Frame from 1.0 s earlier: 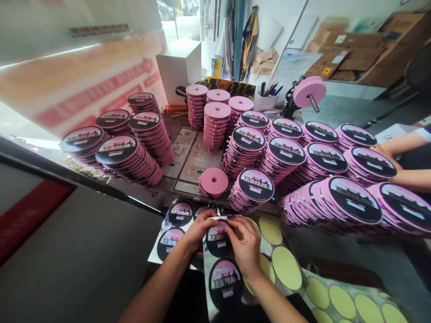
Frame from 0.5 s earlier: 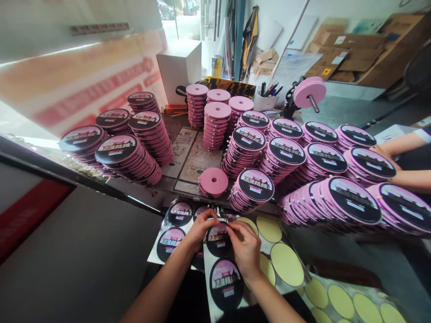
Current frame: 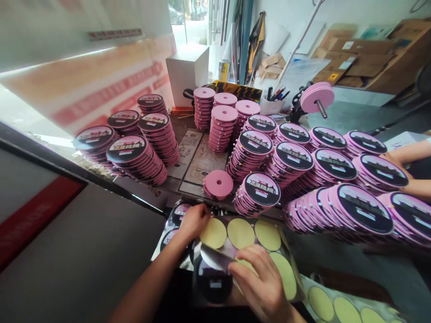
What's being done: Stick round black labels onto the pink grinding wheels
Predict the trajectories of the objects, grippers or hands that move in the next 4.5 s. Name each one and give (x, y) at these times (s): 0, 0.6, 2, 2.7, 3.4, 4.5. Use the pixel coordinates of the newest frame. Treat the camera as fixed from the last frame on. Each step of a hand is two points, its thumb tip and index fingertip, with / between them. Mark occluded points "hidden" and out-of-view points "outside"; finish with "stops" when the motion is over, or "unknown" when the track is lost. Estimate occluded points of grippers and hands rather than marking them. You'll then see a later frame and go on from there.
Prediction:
round black label: (217, 260) (231, 239) (233, 237) stops
pink grinding wheel: (218, 182) (219, 183) (231, 236) (234, 238) (233, 235) (232, 234)
left hand: (210, 215)/(208, 217) (219, 190)/(210, 175) (221, 259)/(228, 211) (223, 260)/(231, 211) (223, 265)/(231, 210) (223, 250)/(230, 208)
right hand: (242, 261)/(233, 265) (252, 240)/(251, 241) (247, 227)/(250, 223) stops

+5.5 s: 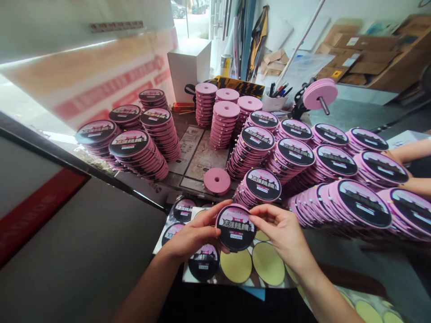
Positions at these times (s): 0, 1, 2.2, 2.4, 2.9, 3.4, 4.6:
round black label: (236, 228) (236, 230) (235, 230) (235, 230) (236, 230) (237, 228) (267, 182)
pink grinding wheel: (235, 227) (235, 228) (234, 228) (234, 228) (235, 228) (237, 227) (267, 183)
label backing sheet with yellow circles: (240, 254) (240, 254) (240, 254) (240, 254) (240, 254) (240, 254) (240, 244)
left hand: (223, 233)/(230, 202) (225, 244)/(231, 205) (226, 247)/(231, 204) (226, 246)/(231, 205) (228, 248)/(232, 204) (235, 231)/(235, 204) (207, 225)/(212, 208)
right hand: (248, 216)/(250, 215) (249, 218)/(250, 216) (249, 219)/(250, 216) (249, 219)/(250, 216) (249, 218)/(251, 215) (250, 216)/(251, 204) (252, 258)/(257, 233)

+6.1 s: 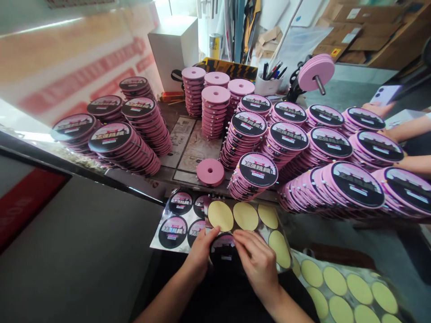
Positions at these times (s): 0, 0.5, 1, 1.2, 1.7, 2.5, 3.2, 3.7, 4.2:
round black label: (226, 251) (220, 261) (229, 239) (229, 221) (224, 227) (228, 231) (228, 231) (227, 228) (234, 223)
pink grinding wheel: (210, 170) (210, 170) (211, 173) (215, 198) (226, 224) (228, 228) (228, 227) (227, 227) (234, 221)
label backing sheet with yellow circles: (248, 233) (230, 237) (245, 245) stops
left hand: (223, 226)/(223, 229) (193, 209)/(187, 195) (210, 176)/(199, 172) (211, 197)/(205, 185) (215, 244)/(216, 203) (223, 256)/(221, 206) (224, 252)/(221, 206) (226, 252)/(221, 206) (216, 223)/(215, 198)
right hand: (240, 238)/(232, 238) (251, 262)/(247, 272) (253, 232)/(254, 233) (250, 214)/(251, 210) (242, 216)/(245, 213) (241, 217)/(244, 216) (241, 218)/(244, 217) (240, 217)/(241, 216) (255, 205)/(250, 196)

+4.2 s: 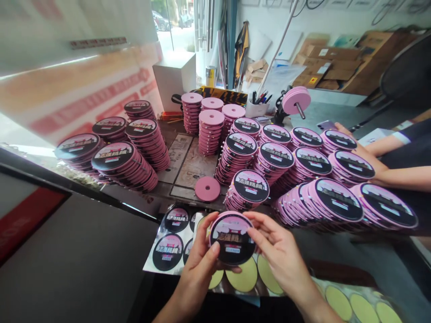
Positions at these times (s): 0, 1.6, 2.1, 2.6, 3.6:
round black label: (232, 240) (257, 172) stops
pink grinding wheel: (232, 238) (257, 174) stops
label backing sheet with yellow circles: (246, 265) (256, 238) (361, 301) (366, 319) (351, 311)
silver sheet of black labels: (177, 236) (177, 236) (177, 236) (229, 244) (215, 252)
left hand: (216, 239)/(213, 214) (220, 237)/(230, 216) unknown
right hand: (252, 221)/(246, 211) (319, 256)/(313, 254) outside outside/(409, 322) (287, 273)/(274, 250)

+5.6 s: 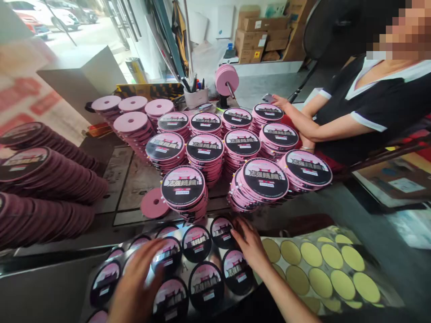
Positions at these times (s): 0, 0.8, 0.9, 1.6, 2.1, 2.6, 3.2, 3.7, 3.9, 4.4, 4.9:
round black label: (223, 232) (229, 239) (229, 240) (229, 273) (215, 260) (192, 254) (201, 261) stops
pink grinding wheel: (156, 202) (156, 202) (156, 202) (156, 202) (155, 214) (177, 280) (181, 278) (180, 276) stops
silver sheet of black labels: (181, 269) (177, 286) (176, 287) (156, 296) outside stops
left hand: (160, 262)/(164, 243) (222, 239)/(226, 219) (218, 237)/(226, 220) (205, 246)/(217, 232) (155, 217)/(142, 213) (167, 293)/(169, 248) (171, 320)/(176, 250) (173, 313)/(176, 248) (174, 311)/(176, 248) stops
right hand: (233, 229)/(233, 216) (231, 229)/(230, 227) (231, 230)/(230, 227) (239, 281)/(231, 287) (216, 266)/(215, 267) (180, 260)/(190, 249) (192, 266)/(201, 254) (193, 265)/(201, 256) (194, 264)/(201, 254) stops

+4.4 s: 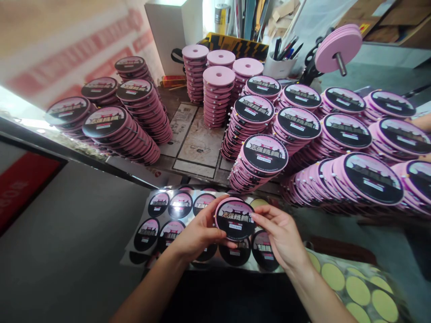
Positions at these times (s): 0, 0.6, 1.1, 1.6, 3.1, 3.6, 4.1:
round black label: (236, 219) (235, 220) (233, 212) (270, 150) (234, 159) (200, 142) (181, 115)
pink grinding wheel: (234, 218) (234, 219) (232, 211) (268, 153) (235, 161) (202, 145) (184, 119)
stack of labelled pink grinding wheels: (257, 167) (257, 167) (257, 167) (257, 167) (226, 170) (196, 156) (182, 133)
left hand: (229, 239)/(231, 197) (231, 240)/(230, 197) (231, 224)/(229, 194) (223, 197)/(223, 175) (230, 184)/(217, 165) (202, 168)/(189, 152) (188, 145)/(167, 132)
right hand: (251, 214)/(254, 211) (250, 215)/(253, 212) (246, 208)/(249, 197) (297, 148)/(295, 141) unknown

